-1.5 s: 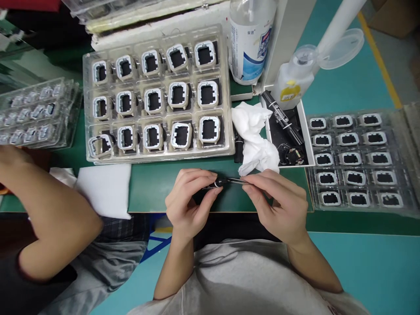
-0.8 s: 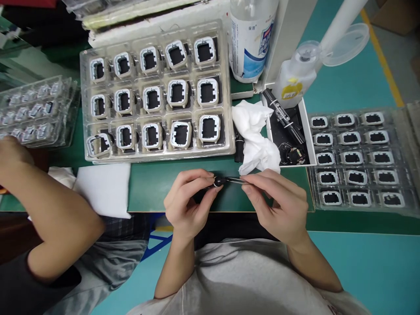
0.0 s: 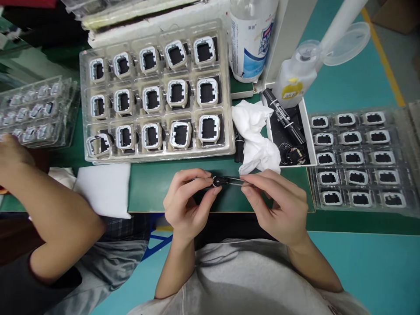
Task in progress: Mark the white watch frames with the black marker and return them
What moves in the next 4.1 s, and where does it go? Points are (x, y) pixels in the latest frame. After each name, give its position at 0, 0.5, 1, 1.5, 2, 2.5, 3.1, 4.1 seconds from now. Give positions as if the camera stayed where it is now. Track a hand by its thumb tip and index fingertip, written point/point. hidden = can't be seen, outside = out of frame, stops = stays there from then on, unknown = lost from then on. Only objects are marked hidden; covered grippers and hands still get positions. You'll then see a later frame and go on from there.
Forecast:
left hand: (216, 183)/(212, 183) (217, 182)/(213, 171) (216, 182)/(215, 172) (215, 181)/(215, 174) (217, 183)/(214, 176) (216, 184)/(215, 179) (217, 183)/(213, 182) (218, 183)/(212, 185)

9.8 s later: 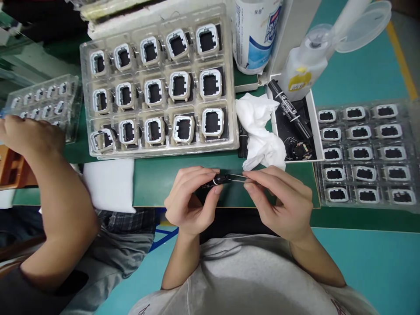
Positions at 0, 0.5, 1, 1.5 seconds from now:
metal tweezers: (244, 179) (244, 179) (242, 179) (305, 131)
left hand: (219, 182)/(218, 177) (221, 181)/(217, 179) (219, 179)/(215, 181) (216, 181)/(207, 182)
right hand: (246, 180)/(239, 179) (246, 180)/(239, 180) (246, 181)/(239, 179) (303, 137)/(290, 127)

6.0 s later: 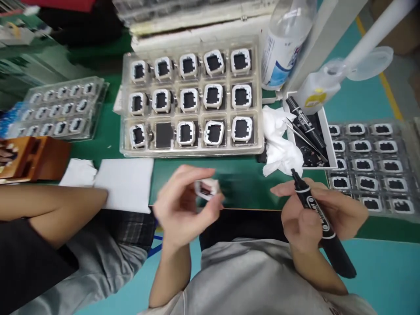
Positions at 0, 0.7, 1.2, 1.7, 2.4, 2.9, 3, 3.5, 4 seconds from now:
white watch frame: (207, 188) (232, 181) stops
left hand: (220, 186)/(213, 169) (241, 187)/(236, 173) (241, 187)/(234, 174) (239, 188)/(234, 173) stops

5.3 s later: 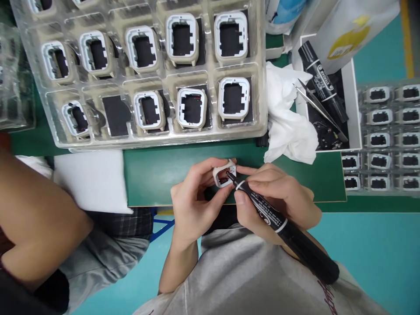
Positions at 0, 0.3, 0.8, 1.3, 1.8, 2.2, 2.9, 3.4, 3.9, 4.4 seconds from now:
black marker: (284, 226) (284, 224) (284, 223) (284, 221) (289, 226) (296, 228) (287, 228) (286, 225) (287, 225) (294, 230)
left hand: (242, 184)/(228, 164) (237, 182)/(230, 163) (235, 182)/(229, 164) (232, 181)/(230, 163) (245, 189)/(230, 163) (251, 196)/(226, 165) (245, 185)/(230, 167) (238, 181)/(232, 166) (235, 180)/(230, 167) (249, 193)/(229, 165)
right hand: (236, 189)/(241, 199) (235, 189)/(241, 197) (235, 184)/(240, 190) (238, 181)/(244, 193) (236, 189)/(245, 198) (237, 194)/(245, 202) (234, 189)/(240, 199) (238, 184)/(241, 198) (239, 184)/(244, 196) (243, 190)/(245, 203)

